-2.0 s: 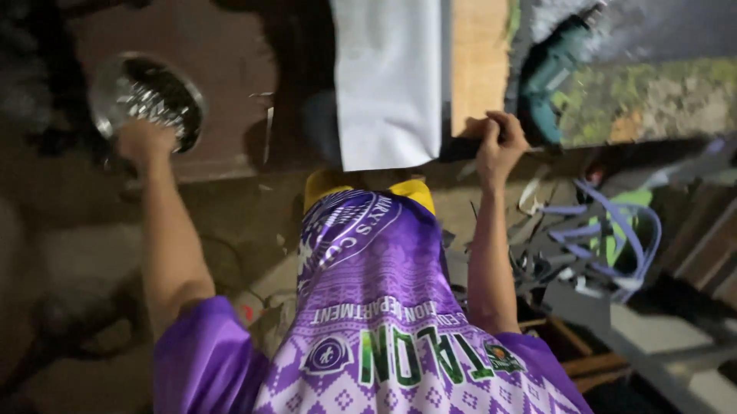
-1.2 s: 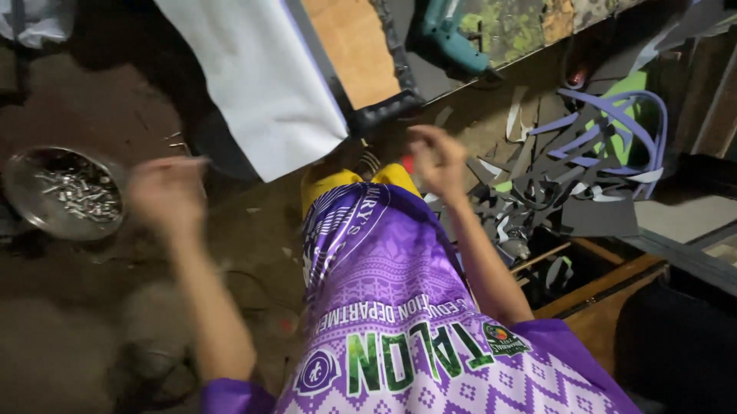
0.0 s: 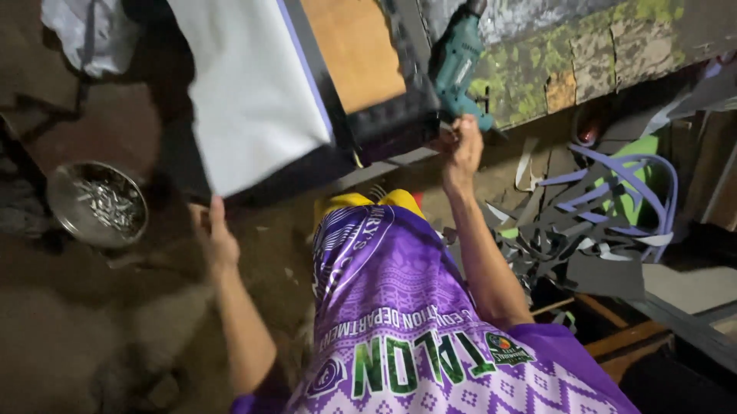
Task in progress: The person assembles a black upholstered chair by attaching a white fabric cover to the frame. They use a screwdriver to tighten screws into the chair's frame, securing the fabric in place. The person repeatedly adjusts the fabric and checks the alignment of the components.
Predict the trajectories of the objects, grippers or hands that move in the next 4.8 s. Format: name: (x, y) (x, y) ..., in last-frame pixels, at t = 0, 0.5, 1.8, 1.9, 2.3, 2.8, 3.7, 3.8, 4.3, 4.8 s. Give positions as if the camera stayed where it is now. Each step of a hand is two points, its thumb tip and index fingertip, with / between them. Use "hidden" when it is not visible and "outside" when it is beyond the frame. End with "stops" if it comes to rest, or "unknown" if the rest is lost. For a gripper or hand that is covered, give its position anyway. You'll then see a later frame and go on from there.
black upholstered seat with wooden base and white fabric flap: (305, 86) outside outside outside outside outside outside outside outside (289, 24)
gold bolt: (449, 128) outside (489, 5) (510, 41) (504, 39) outside outside outside outside (411, 157)
left hand: (215, 200)/(197, 182) (367, 21)/outside outside outside outside outside outside outside (348, 26)/outside (396, 125)/(397, 111)
right hand: (468, 121)/(455, 126) (474, 1)/(458, 2) (479, 10)/(464, 19) (514, 50)/(474, 53) (484, 58)/(494, 37) outside outside outside (402, 8)/(406, 21) (414, 161)/(402, 164)

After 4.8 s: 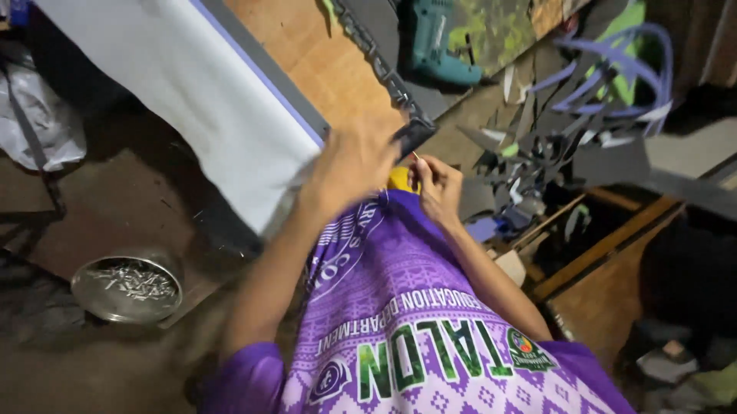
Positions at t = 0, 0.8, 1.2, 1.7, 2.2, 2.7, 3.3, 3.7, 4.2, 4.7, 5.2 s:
black upholstered seat with wooden base and white fabric flap: (259, 92) (312, 146) stops
left hand: (400, 145)/(394, 126) (427, 133)/(405, 83) (426, 128)/(406, 79) (428, 131)/(405, 80) (430, 129)/(407, 79) (428, 134)/(406, 85) (426, 136)/(407, 85) (428, 138)/(408, 83) (429, 139)/(409, 82) (426, 135)/(409, 81) (422, 132)/(410, 79)
right hand: (420, 159)/(409, 166) (418, 158)/(425, 172) (415, 154)/(410, 167) (415, 144)/(411, 160) (414, 152)/(404, 162) (420, 154)/(415, 161) (419, 156)/(416, 152) (419, 154)/(418, 163) stops

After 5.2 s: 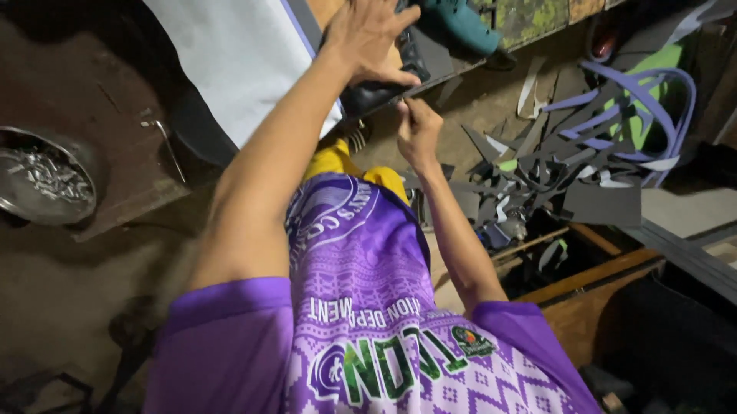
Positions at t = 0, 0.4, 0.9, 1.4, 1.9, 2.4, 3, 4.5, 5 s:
black upholstered seat with wooden base and white fabric flap: (283, 60) (283, 60) (283, 60) (283, 60) (283, 60) (252, 38) (298, 68) (297, 106) (297, 106)
gold bolt: (402, 100) (403, 99) (397, 102) (390, 106) (393, 101) hidden hidden (416, 149) (416, 149)
gold bolt: hidden hidden hidden (351, 125) (351, 125) (351, 125) hidden (371, 161) (370, 160)
small metal wrench: hidden hidden hidden hidden (116, 33) (109, 5) hidden (375, 176) (392, 178)
left hand: (415, 80)/(415, 7) (419, 85)/(413, 9) (387, 70)/(382, 35) (149, 67)/(143, 73) (138, 47)/(138, 57) (128, 21)/(154, 40) (239, 62)/(213, 30) (376, 164)/(373, 163) (360, 170)/(388, 160)
right hand: (404, 103)/(400, 110) (401, 108)/(402, 98) (399, 108)/(396, 103) (390, 108)/(386, 118) (390, 103)/(394, 122) (423, 80)/(434, 55) (423, 103)/(419, 105) (371, 181)/(376, 174) (388, 185)/(384, 177)

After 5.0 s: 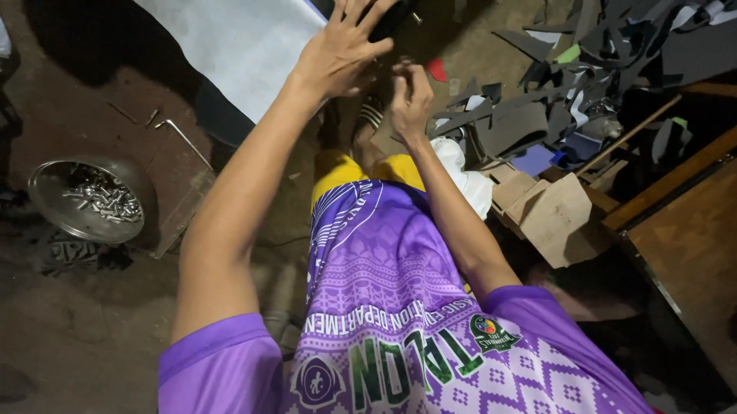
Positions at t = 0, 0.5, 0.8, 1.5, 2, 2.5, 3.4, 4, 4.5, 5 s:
small metal wrench: (403, 66) (381, 71) (393, 55) (390, 74) (394, 74) (405, 58) (403, 57) (383, 67) (400, 59) (386, 71)
left hand: (365, 73)/(388, 40) (369, 75)/outside (377, 65)/outside (368, 67)/outside (363, 67)/outside (373, 68)/outside (375, 62)/outside (366, 64)/outside (372, 62)/outside (364, 61)/outside
right hand: (402, 76)/(395, 70) (386, 77)/(381, 61) (382, 57)/(375, 72) (379, 65)/(379, 64) (385, 62)/(380, 61) (390, 46)/(381, 67) (383, 50)/(376, 67) (389, 75)/(377, 55) (383, 51)/(391, 77) (383, 62)/(380, 53)

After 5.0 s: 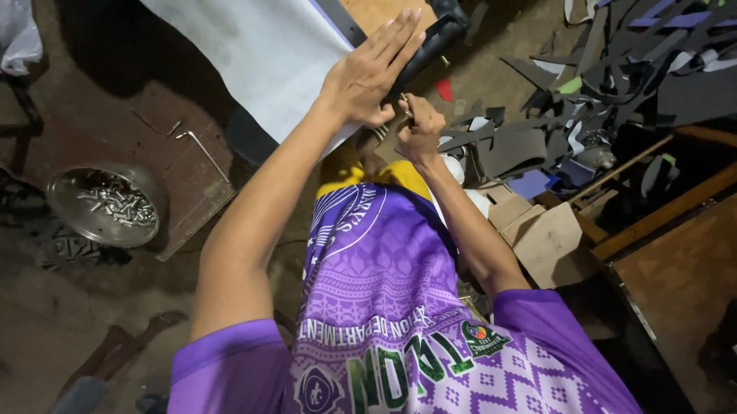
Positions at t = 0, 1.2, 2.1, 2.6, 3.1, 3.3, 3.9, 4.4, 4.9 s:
black upholstered seat with wooden base and white fabric flap: (305, 58) (305, 58) (305, 58) (305, 58) (305, 58) (305, 58) (266, 9) (271, 8) (288, 24)
small metal wrench: (408, 112) (422, 100) (417, 113) (420, 106) (416, 109) (423, 97) (429, 119) hidden hidden
left hand: (390, 105)/(425, 32) (392, 106)/(423, 30) (393, 106)/(424, 31) (394, 103)/(425, 31) (398, 103)/(426, 31) (398, 106)/(426, 33) (393, 102)/(423, 28) (386, 105)/(409, 55) (383, 107)/(404, 53)
right hand: (406, 103)/(404, 96) (405, 93)/(402, 105) (409, 98)/(400, 107) (409, 96)/(404, 105) (409, 103)/(405, 113) (408, 89)/(398, 103) (427, 104)/(418, 111) outside (404, 107)/(409, 92)

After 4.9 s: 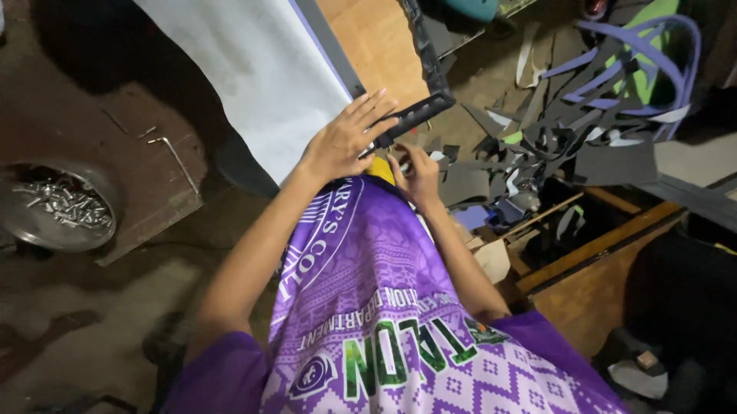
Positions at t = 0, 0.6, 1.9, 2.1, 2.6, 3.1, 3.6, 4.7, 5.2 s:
black upholstered seat with wooden base and white fabric flap: (305, 80) (303, 96) outside hidden hidden hidden hidden hidden hidden
left hand: (372, 157)/(400, 120) (382, 156)/(398, 121) (102, 174)/outside outside unknown
right hand: (388, 157)/(396, 146) (386, 155)/(382, 162) (408, 49)/outside outside unknown

